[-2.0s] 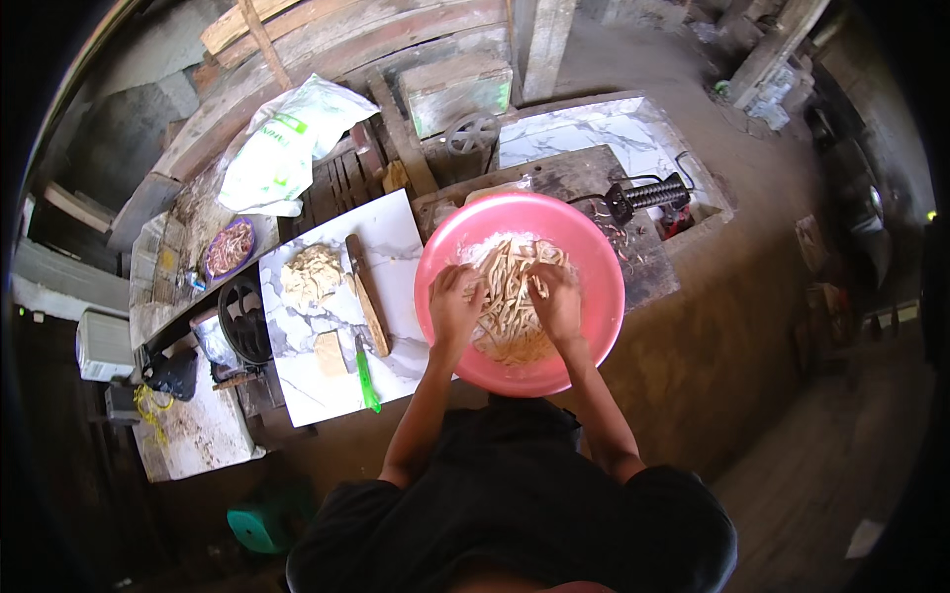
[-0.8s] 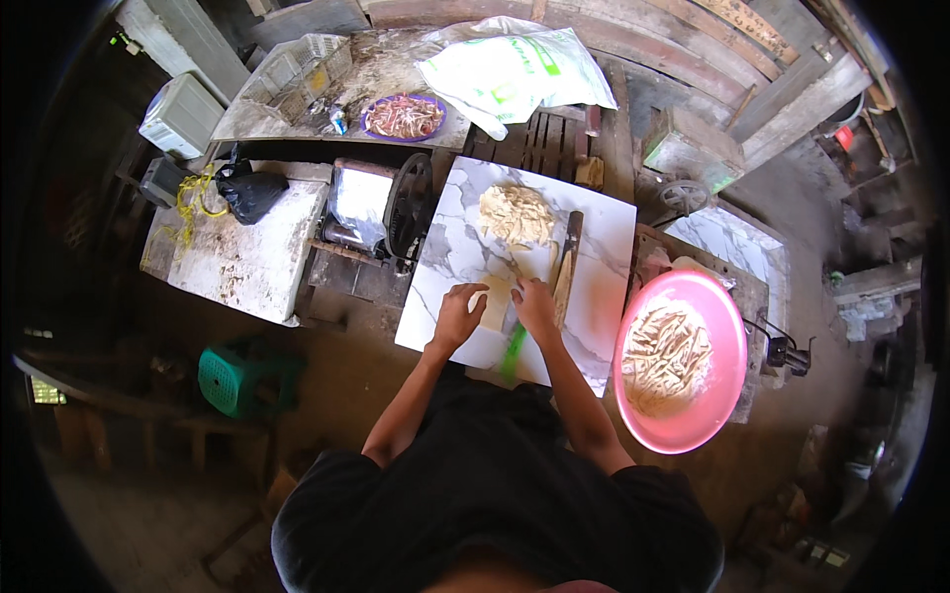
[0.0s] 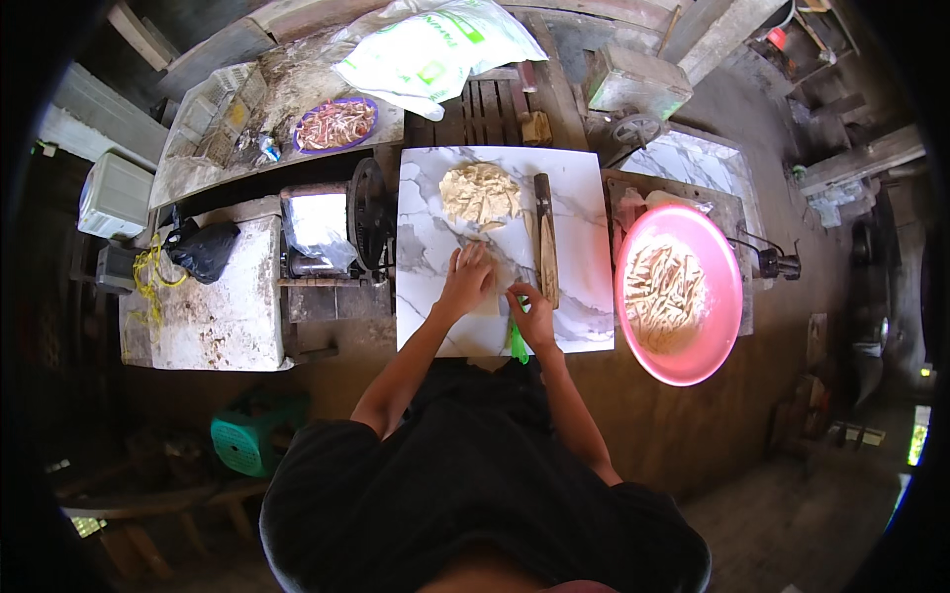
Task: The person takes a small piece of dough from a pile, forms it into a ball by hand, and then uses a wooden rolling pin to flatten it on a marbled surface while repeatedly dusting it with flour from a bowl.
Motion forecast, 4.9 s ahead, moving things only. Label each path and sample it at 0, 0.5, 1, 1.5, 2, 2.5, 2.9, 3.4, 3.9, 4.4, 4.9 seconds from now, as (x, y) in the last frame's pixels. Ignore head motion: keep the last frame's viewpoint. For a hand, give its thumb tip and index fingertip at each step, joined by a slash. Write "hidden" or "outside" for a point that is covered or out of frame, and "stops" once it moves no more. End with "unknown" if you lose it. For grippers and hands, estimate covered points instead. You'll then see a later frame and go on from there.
thin dough strip: (506, 286) (514, 291) (525, 305) (546, 308) (623, 302) hidden hidden hidden hidden hidden hidden
thin dough strip: hidden hidden (485, 303) (514, 278) (605, 267) (616, 265) (618, 269) (629, 270) (607, 295) hidden hidden
left hand: (489, 285)/(493, 273) (488, 282)/(488, 278) (483, 315)/(482, 308) (509, 281)/(508, 270) (600, 265)/(597, 254) (618, 270)/(616, 253) (611, 281)/(612, 271) (603, 261)/(606, 255) (573, 267)/(573, 259) (569, 275)/(568, 268) (587, 268)/(585, 257)
right hand: (509, 300)/(511, 295) (523, 302)/(526, 295) (532, 308)/(535, 302) (563, 312)/(564, 302) (628, 312)/(629, 305) (610, 291)/(608, 279) (618, 292)/(618, 279) (663, 278)/(659, 273) (639, 309)/(638, 306) (594, 280)/(594, 272) (607, 322)/(606, 313)

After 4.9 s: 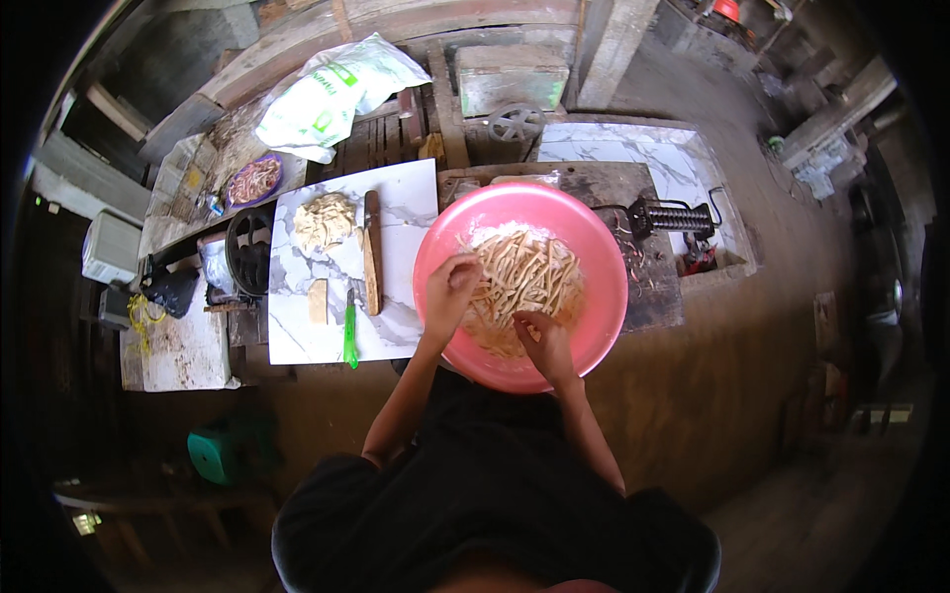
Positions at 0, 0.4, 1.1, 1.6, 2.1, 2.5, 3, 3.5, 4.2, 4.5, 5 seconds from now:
thin dough strip: hidden hidden hidden hidden (441, 322) (439, 294) (447, 309) (441, 314) (540, 295) (545, 312) hidden
left hand: (478, 275)/(478, 264) (476, 307)/(475, 296) (387, 327)/(386, 314) (412, 319)/(411, 310) (428, 311)/(431, 299) (427, 302)/(428, 297) (426, 299)/(428, 295) (413, 319)/(412, 314) (476, 281)/(476, 272) (498, 292)/(499, 282) (503, 273)/(505, 265)
right hand: (519, 332)/(518, 323) (525, 330)/(525, 322) (427, 325)/(426, 315) (446, 307)/(447, 297) (448, 330)/(450, 322) (451, 301)/(452, 295) (458, 315)/(460, 307) (453, 315)/(454, 308) (547, 303)/(549, 294) (553, 326)/(555, 318) (535, 340)/(535, 333)

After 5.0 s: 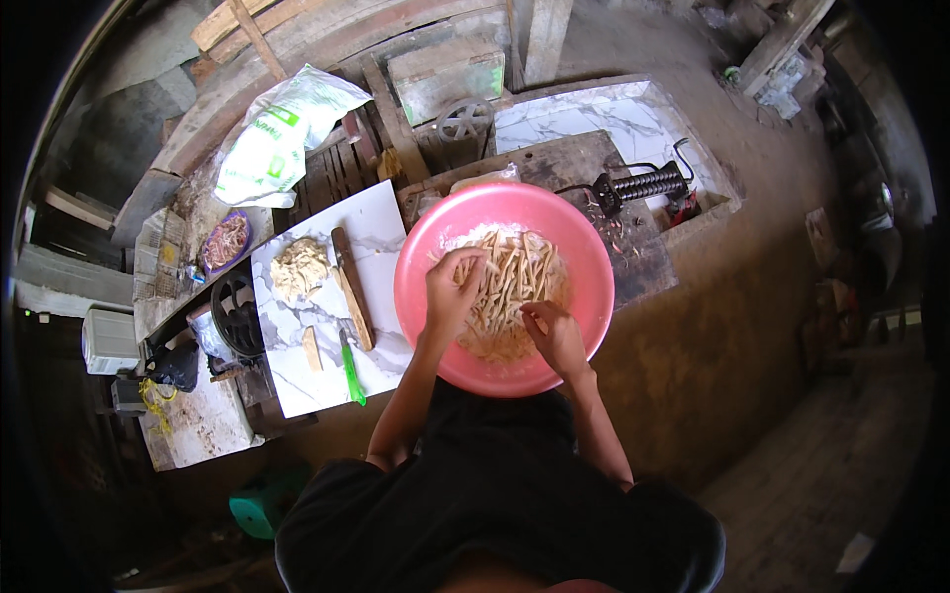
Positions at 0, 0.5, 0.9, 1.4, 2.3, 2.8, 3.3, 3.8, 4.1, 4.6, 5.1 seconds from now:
thin dough strip: hidden hidden hidden (424, 308) (410, 310) (428, 305) (480, 291) (480, 314) (496, 316) hidden hidden
left hand: (481, 267)/(480, 259) (446, 324)/(445, 317) (394, 349)/(391, 344) (389, 336)/(386, 330) (417, 329)/(420, 310) (426, 310)/(430, 300) (427, 275)/(430, 267) (429, 276)/(428, 266) (449, 276)/(446, 267) (478, 279)/(478, 273) (503, 296)/(503, 291)
right hand: (529, 324)/(527, 318) (505, 326)/(502, 319) (426, 343)/(421, 335) (428, 301)/(429, 291) (419, 322)/(414, 309) (440, 313)/(433, 295) (550, 304)/(549, 290) (578, 308)/(571, 295) (559, 313)/(553, 297) (568, 285)/(564, 269) (559, 327)/(560, 316)

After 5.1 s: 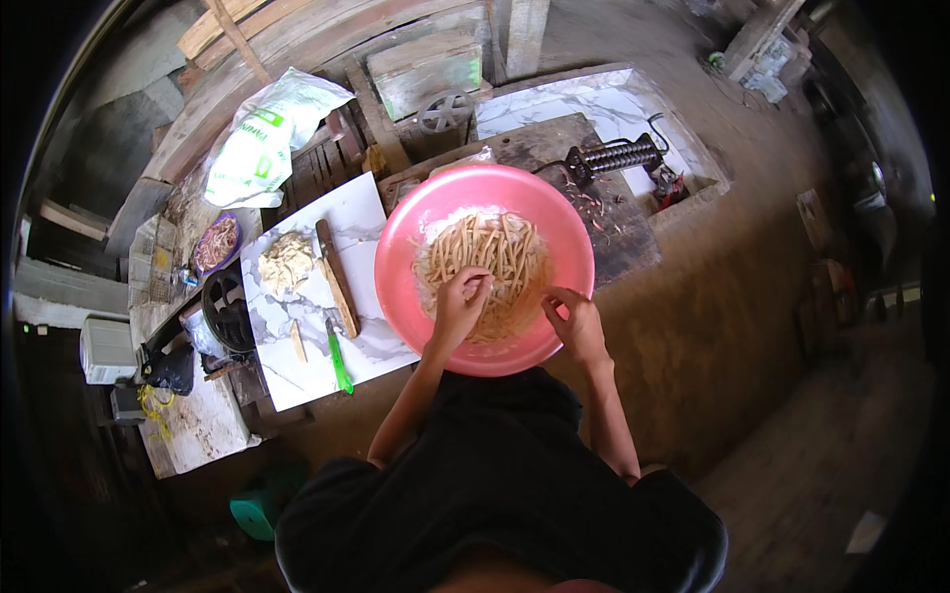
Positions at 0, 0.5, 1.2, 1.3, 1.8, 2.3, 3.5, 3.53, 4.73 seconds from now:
thin dough strip: hidden hidden hidden hidden (412, 314) (415, 312) (436, 244) (442, 250) hidden
left hand: (490, 284)/(489, 279) (495, 324)/(495, 314) (401, 317)/(397, 309) (386, 322)/(382, 315) (384, 328)/(379, 320) (406, 312)/(404, 301) (388, 317)/(385, 312) (390, 314)/(388, 308) (430, 302)/(430, 293)
right hand: (547, 312)/(548, 302) (561, 316)/(559, 304) (455, 302)/(451, 293) (433, 302)/(428, 294) (412, 306)/(412, 295) (423, 310)/(422, 302) (465, 289)/(463, 278) (468, 295)/(467, 283) (492, 319)/(489, 310)

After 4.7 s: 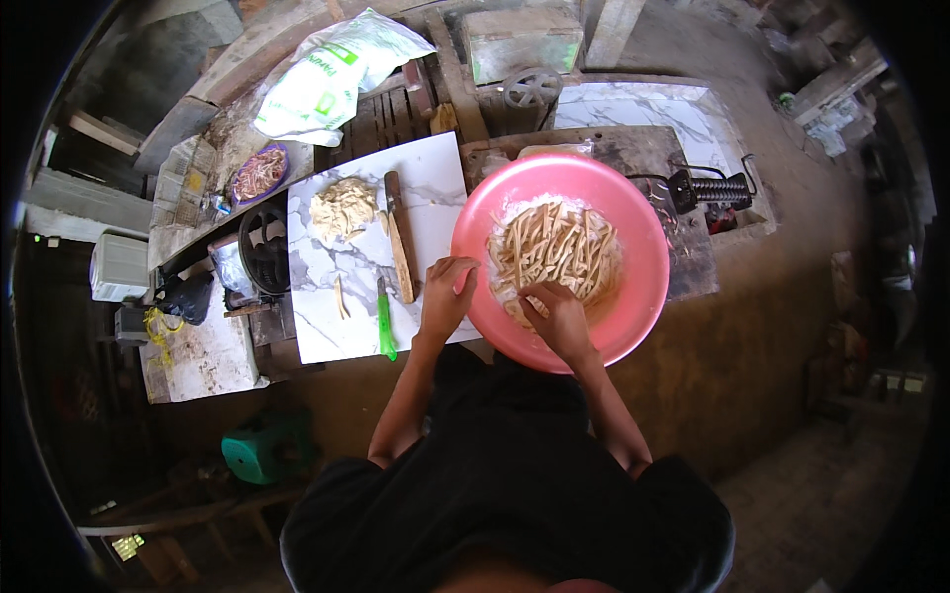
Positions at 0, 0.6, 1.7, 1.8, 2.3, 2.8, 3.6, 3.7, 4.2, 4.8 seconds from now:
thin dough strip: (343, 298) (343, 298) (400, 287) (397, 284) (379, 279) (415, 263) (579, 260) (573, 274) hidden hidden
thin dough strip: hidden hidden hidden hidden hidden (342, 301) (342, 301) (342, 301) (342, 301) (385, 285)
left hand: (472, 277)/(474, 268) (461, 276)/(463, 268) (431, 279)/(430, 269) (430, 277)/(428, 268) (458, 281)/(465, 271) (475, 266)/(482, 261) (543, 277)/(545, 253) (545, 288)/(549, 267) (445, 265)/(439, 252) (437, 291)/(433, 283)
right hand: (531, 308)/(531, 299) (529, 283)/(528, 271) (456, 273)/(449, 263) (457, 275)/(449, 263) (461, 273)/(455, 242) (507, 291)/(516, 260) (580, 291)/(588, 271) (566, 297)/(573, 277) (475, 277)/(469, 261) (457, 286)/(453, 274)

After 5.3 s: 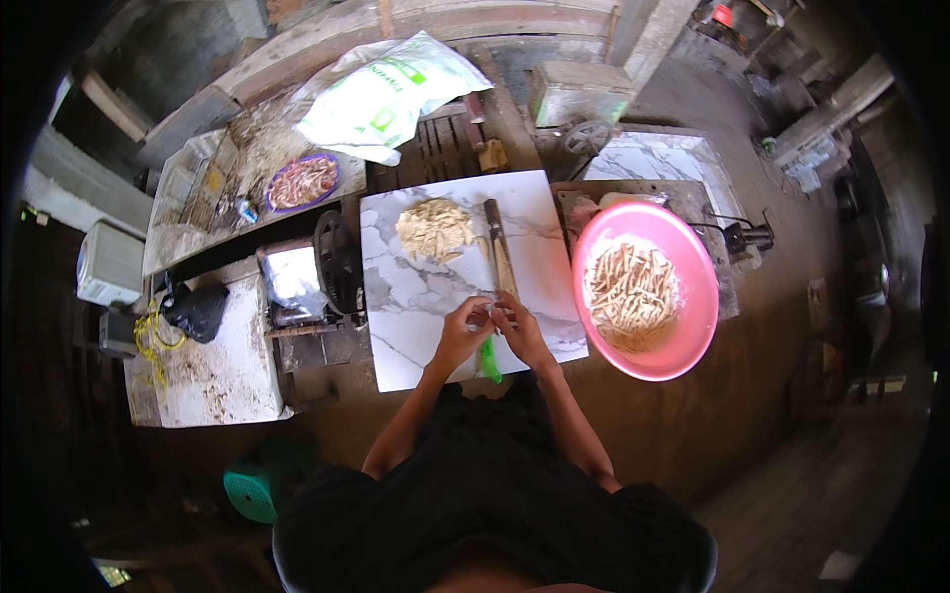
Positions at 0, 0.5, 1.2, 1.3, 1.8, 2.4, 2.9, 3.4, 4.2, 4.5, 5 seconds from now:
clump of dough scraps: (435, 230) (435, 230) (435, 230) (435, 230) (443, 242) (441, 235) (435, 238) (447, 247) (411, 224) (413, 241) (465, 300)
thin dough strip: (490, 308) (633, 301) hidden hidden hidden hidden hidden hidden hidden hidden hidden
left hand: (490, 324)/(486, 306) (524, 305)/(524, 292) (458, 317)/(457, 306) (448, 315)/(442, 304) (459, 275)/(439, 253) (464, 276)/(465, 261) (446, 285)/(449, 271) (446, 284)/(448, 290) (450, 268)/(472, 262) (433, 253)/(434, 247) (450, 286)/(446, 264)
right hand: (495, 318)/(494, 304) (580, 311)/(581, 303) (489, 316)/(486, 297) (478, 318)/(479, 292) (468, 278)/(490, 231) (471, 283)/(475, 262) (446, 292)/(457, 283) (500, 288)/(504, 294) (464, 293)/(466, 265) (467, 305)/(466, 273) (479, 272)/(452, 258)

